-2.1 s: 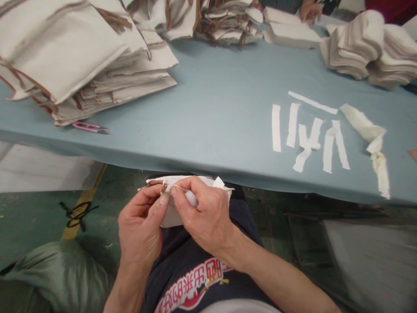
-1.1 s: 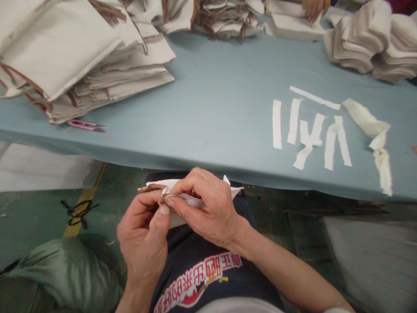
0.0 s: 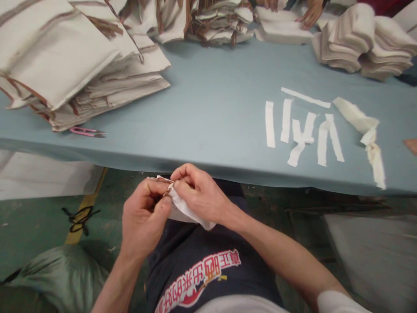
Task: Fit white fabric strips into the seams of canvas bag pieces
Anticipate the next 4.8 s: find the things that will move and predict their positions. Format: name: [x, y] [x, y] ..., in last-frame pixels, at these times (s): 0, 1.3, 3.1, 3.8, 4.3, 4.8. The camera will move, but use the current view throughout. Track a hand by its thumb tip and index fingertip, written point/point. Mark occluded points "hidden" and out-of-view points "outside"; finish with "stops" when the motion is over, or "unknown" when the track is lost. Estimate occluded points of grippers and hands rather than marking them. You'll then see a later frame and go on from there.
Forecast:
cream canvas bag piece with brown lining: [180, 205] [178, 216] [195, 212] [200, 215] [205, 231] [191, 202]
white fabric strip: [189, 211] [154, 265] [194, 255] [199, 268] [177, 255] [158, 243]
left hand: [169, 197]/[171, 199] [146, 207]/[160, 216] [177, 209]/[171, 226] [183, 217]/[166, 247] unknown
right hand: [175, 184]/[174, 182] [164, 209]/[177, 210] [193, 201]/[196, 205] [203, 219]/[214, 230] [196, 245]/[204, 210] [222, 176]/[227, 182]

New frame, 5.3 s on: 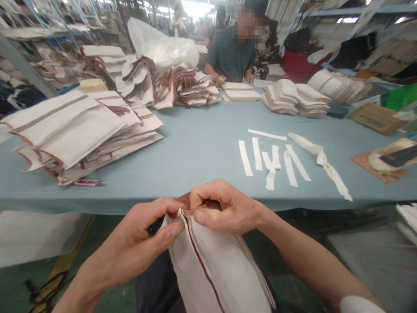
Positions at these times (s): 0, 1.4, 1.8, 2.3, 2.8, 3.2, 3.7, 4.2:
cream canvas bag piece with brown lining: [212, 257] [190, 243] [185, 246] [183, 248] [179, 254] [176, 260] [171, 269] [171, 284]
left hand: [182, 220]/[184, 230] [186, 223]/[189, 243] [181, 226]/[186, 238] [178, 225]/[183, 237] [175, 233]/[180, 243] [173, 233]/[168, 252] [169, 233]/[173, 241] [156, 234]/[160, 243]
right hand: [194, 220]/[207, 217] [191, 222]/[193, 222] [188, 221]/[189, 223] [186, 223]/[186, 225] [186, 219]/[186, 226] [177, 225]/[176, 227] [167, 239]/[154, 227] [153, 242]/[161, 230]

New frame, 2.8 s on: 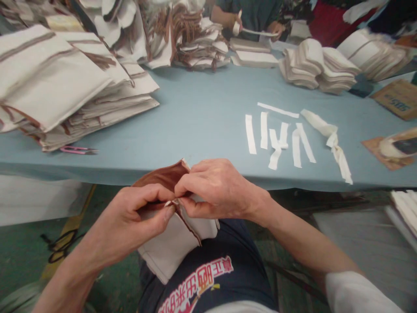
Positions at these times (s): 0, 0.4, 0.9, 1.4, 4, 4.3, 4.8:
cream canvas bag piece with brown lining: [175, 226] [171, 231] [166, 239] [165, 254] [176, 238] [175, 223] [182, 218]
left hand: [170, 205]/[176, 215] [168, 205]/[163, 223] [163, 205]/[169, 212] [148, 205]/[153, 215] [162, 218]/[155, 226] [162, 218]/[150, 241] [154, 224]/[125, 257]
right hand: [183, 192]/[182, 198] [173, 198]/[172, 199] [161, 211]/[147, 198] [145, 214]/[153, 202] [172, 211]/[174, 222] [177, 220]/[181, 224] [187, 217]/[196, 197]

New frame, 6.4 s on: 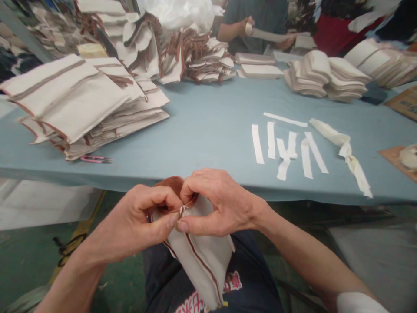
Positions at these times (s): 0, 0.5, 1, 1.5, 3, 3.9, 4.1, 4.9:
cream canvas bag piece with brown lining: [197, 245] [189, 253] [192, 256] [197, 251] [189, 251] [196, 247] [194, 248] [195, 251]
left hand: [182, 216]/[174, 228] [180, 216]/[170, 231] [180, 217]/[171, 234] [177, 213]/[176, 227] [174, 218]/[175, 232] [177, 219]/[178, 235] [177, 217]/[178, 227] [162, 202]/[156, 225]
right hand: [172, 228]/[192, 210] [170, 230]/[186, 218] [182, 220]/[186, 221] [188, 211]/[189, 211] [177, 216]/[180, 211] [183, 202]/[184, 213] [186, 204]/[185, 214] [166, 210]/[168, 198]

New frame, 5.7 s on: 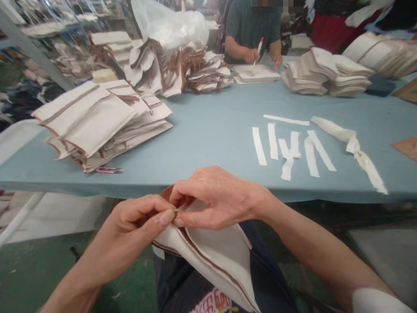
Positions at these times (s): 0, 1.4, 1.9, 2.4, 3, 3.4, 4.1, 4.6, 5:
cream canvas bag piece with brown lining: [205, 250] [212, 249] [222, 240] [215, 242] [207, 241] [209, 240] [211, 232] [202, 240] [208, 242]
left hand: [174, 212]/[172, 231] [164, 212]/[174, 213] [167, 214]/[190, 217] [186, 221]/[191, 225] [187, 208]/[176, 226] [193, 211]/[179, 230] [185, 215]/[177, 247] [158, 208]/[151, 234] [193, 218]/[192, 221]
right hand: [173, 221]/[177, 214] [189, 213]/[192, 211] [197, 217]/[202, 214] [208, 224]/[209, 225] [194, 223]/[201, 221] [204, 217]/[206, 222] [214, 217]/[223, 205] [209, 233]/[226, 203] [193, 223]/[204, 218]

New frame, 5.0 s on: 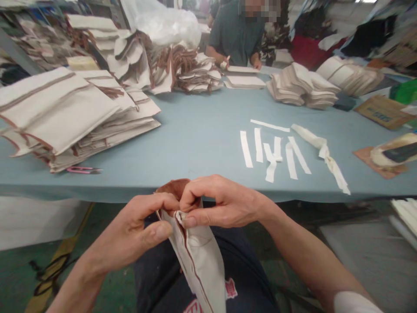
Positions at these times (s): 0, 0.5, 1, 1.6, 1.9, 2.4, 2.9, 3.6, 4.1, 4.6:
cream canvas bag piece with brown lining: [194, 249] [188, 247] [193, 247] [196, 256] [191, 254] [189, 254] [183, 260] [178, 265] [175, 265] [175, 261]
left hand: [179, 224]/[178, 226] [177, 214]/[181, 227] [183, 213]/[180, 236] [179, 217]/[166, 247] [180, 215]/[167, 249] [177, 229]/[172, 253] [164, 223]/[159, 243] [156, 229]/[144, 248] [158, 225]/[138, 251] [147, 225]/[145, 241]
right hand: [179, 229]/[190, 222] [175, 224]/[187, 210] [176, 236]/[192, 210] [189, 217]/[186, 216] [182, 226]/[191, 222] [172, 235]/[187, 223] [172, 221]/[173, 220] [167, 219]/[167, 221] [161, 232]/[169, 226] [162, 227]/[172, 224]

